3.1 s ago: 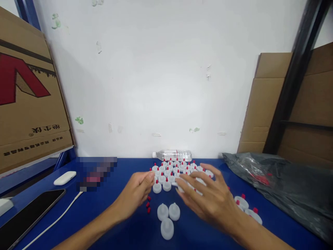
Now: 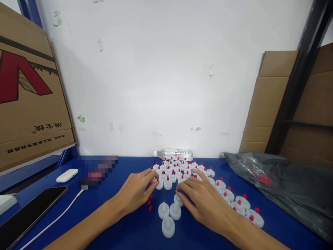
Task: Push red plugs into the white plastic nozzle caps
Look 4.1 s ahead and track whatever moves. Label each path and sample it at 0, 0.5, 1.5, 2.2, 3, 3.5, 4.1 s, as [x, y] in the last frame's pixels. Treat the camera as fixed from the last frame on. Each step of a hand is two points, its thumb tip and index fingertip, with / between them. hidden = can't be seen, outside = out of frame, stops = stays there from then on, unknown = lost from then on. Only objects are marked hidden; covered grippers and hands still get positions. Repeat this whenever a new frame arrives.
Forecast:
white nozzle cap: [178, 199] [178, 199] [178, 199] [178, 199] [178, 204] [176, 207] [176, 207]
white nozzle cap: [168, 227] [168, 227] [168, 227] [168, 227] [166, 231] [165, 235] [165, 235]
white nozzle cap: [175, 211] [175, 211] [175, 211] [175, 211] [174, 217] [173, 221] [173, 221]
white nozzle cap: hidden [174, 194] [179, 200] [181, 186] [181, 194] [181, 196] [181, 197]
white nozzle cap: [168, 185] [168, 185] [168, 185] [168, 185] [168, 185] [168, 184] [164, 196]
small red plug: [168, 178] [168, 178] [168, 178] [168, 178] [168, 178] [168, 178] [164, 189]
left hand: [157, 181]/[158, 182] [164, 199]/[167, 200] [158, 198]/[170, 195] [157, 184]/[159, 185] [157, 191]/[157, 196] [159, 187]/[171, 176] [163, 188]/[165, 189]
right hand: [181, 192]/[177, 194] [175, 209]/[167, 189] [173, 207]/[172, 194] [181, 188]/[178, 187] [181, 189]/[180, 191] [180, 191]/[182, 195] [182, 187]/[178, 187]

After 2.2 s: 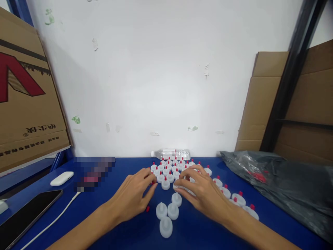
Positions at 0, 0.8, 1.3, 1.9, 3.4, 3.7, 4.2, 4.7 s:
white nozzle cap: [176, 199] [175, 204] [173, 207] stops
white nozzle cap: [166, 227] [163, 232] [162, 235] stops
white nozzle cap: [173, 211] [172, 218] [170, 222] stops
white nozzle cap: [178, 186] [178, 194] [179, 196] stops
white nozzle cap: [165, 185] [165, 185] [166, 185] [162, 196] [177, 182] [177, 182] [169, 188] [167, 195]
small red plug: [165, 178] [165, 178] [166, 178] [161, 189] hidden hidden hidden hidden
left hand: [154, 185]/[156, 186] [154, 192]/[154, 197] [156, 188]/[169, 176] [160, 189]/[162, 190] [153, 173]/[143, 188] [154, 182]/[156, 188] [155, 190]/[158, 193] [155, 191]/[159, 194]
right hand: [178, 188]/[175, 187] [178, 189]/[177, 191] [177, 191]/[179, 195] [179, 187]/[175, 187] [181, 183]/[175, 178] [180, 186]/[176, 185] [177, 188]/[172, 188] [174, 191]/[170, 191]

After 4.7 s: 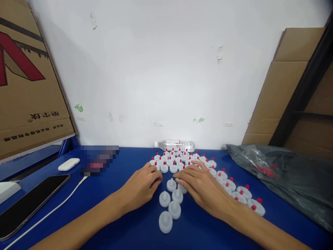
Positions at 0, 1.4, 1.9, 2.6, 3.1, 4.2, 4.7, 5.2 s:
white nozzle cap: hidden [199, 195] [197, 199] [183, 185] [177, 201] [178, 176] [177, 186] [177, 187]
small red plug: hidden [199, 189] [199, 192] [174, 183] hidden hidden hidden hidden
left hand: [159, 180]/[162, 183] [158, 169]/[159, 175] [158, 170]/[159, 175] [161, 176]/[163, 179] [172, 195]/[166, 209] [157, 176]/[163, 176] [158, 178]/[163, 179] [158, 179]/[163, 180]
right hand: [179, 181]/[174, 181] [188, 174]/[201, 186] [188, 192]/[205, 192] [183, 190]/[177, 182] [174, 210]/[175, 200] [185, 180]/[179, 178] [181, 185]/[179, 187] [195, 163]/[193, 165]

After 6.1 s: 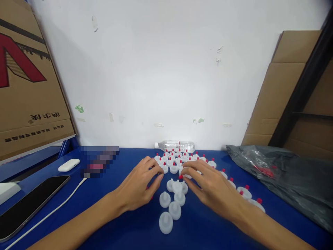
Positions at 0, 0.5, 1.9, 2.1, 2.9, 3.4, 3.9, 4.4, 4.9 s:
white nozzle cap: [166, 223] [166, 223] [166, 223] [162, 230] stops
white nozzle cap: [175, 210] [175, 210] [175, 210] [173, 218] stops
white nozzle cap: [188, 178] [179, 193] [189, 183] [188, 187] stops
white nozzle cap: hidden hidden hidden hidden [185, 178] [181, 187] [179, 184] [177, 190] [177, 190]
small red plug: hidden hidden hidden hidden hidden [175, 185] [177, 190] [169, 183] [163, 178]
left hand: [161, 176]/[164, 179] [167, 191]/[168, 198] [160, 180]/[165, 181] [161, 180]/[166, 182] [160, 177]/[166, 179] [171, 192]/[174, 191] [173, 195]/[174, 198] [167, 187]/[168, 194] [168, 187]/[165, 199]
right hand: [187, 177]/[183, 177] [177, 199]/[172, 190] [190, 176]/[191, 183] [186, 178]/[192, 186] [183, 179]/[182, 175] [182, 193]/[177, 194] [184, 191]/[179, 195] [177, 194]/[171, 182] [181, 189]/[172, 184]

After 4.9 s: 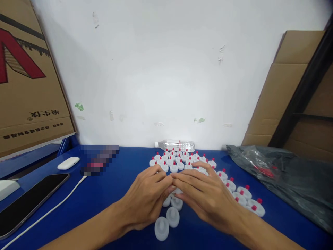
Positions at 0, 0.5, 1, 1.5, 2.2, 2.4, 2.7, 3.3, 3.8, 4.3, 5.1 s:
white nozzle cap: [178, 190] [188, 173] [183, 177] stops
white nozzle cap: hidden hidden hidden [197, 172] [187, 170] [176, 189] [176, 197] [191, 174] [191, 179] stops
white nozzle cap: hidden hidden hidden hidden hidden hidden hidden hidden [202, 180] [202, 181] [185, 178]
small red plug: [164, 177] [158, 173] hidden hidden hidden hidden hidden hidden hidden hidden hidden
left hand: [169, 186]/[165, 198] [160, 175]/[160, 178] [159, 180]/[164, 183] [161, 183]/[163, 186] [163, 177]/[166, 178] [173, 191]/[170, 188] [168, 194]/[167, 205] [160, 174]/[159, 180] [162, 179]/[161, 185] [160, 180]/[162, 184] [164, 180]/[167, 177]
right hand: [182, 188]/[173, 183] [186, 173]/[184, 172] [185, 175]/[184, 178] [196, 165]/[199, 172] [188, 175]/[178, 165] [181, 194]/[170, 183] [181, 198]/[167, 196] [188, 171]/[189, 176] [195, 168]/[199, 171] [200, 180]/[202, 181] [183, 182]/[181, 173]

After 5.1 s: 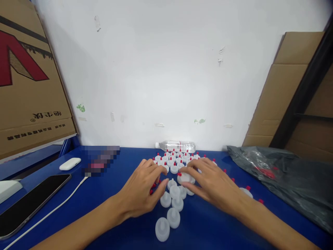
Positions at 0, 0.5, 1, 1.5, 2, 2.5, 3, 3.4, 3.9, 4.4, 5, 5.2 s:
white nozzle cap: [186, 178] [179, 198] [198, 167] [197, 173] [173, 179] stops
white nozzle cap: hidden hidden hidden hidden [202, 169] [202, 169] [199, 161] [180, 198] [179, 199] [178, 193] [189, 168] [189, 169]
small red plug: hidden hidden hidden hidden hidden [203, 164] [202, 159] [171, 192] hidden hidden hidden hidden
left hand: [165, 180]/[167, 177] [173, 193]/[166, 206] [157, 168]/[153, 179] [161, 175]/[160, 182] [161, 178]/[162, 181] [159, 183]/[165, 182] [160, 173]/[164, 173] [174, 195]/[170, 197] [172, 195]/[165, 207] [171, 182]/[163, 199] [157, 165]/[152, 176] [159, 169]/[158, 177]
right hand: [183, 182]/[181, 174] [176, 203]/[177, 195] [197, 163]/[193, 163] [197, 170]/[199, 175] [199, 162]/[202, 170] [204, 174]/[212, 179] [198, 163]/[197, 156] [176, 204]/[178, 193] [177, 204]/[178, 195] [175, 198]/[174, 188] [191, 171]/[185, 168] [189, 173]/[186, 170]

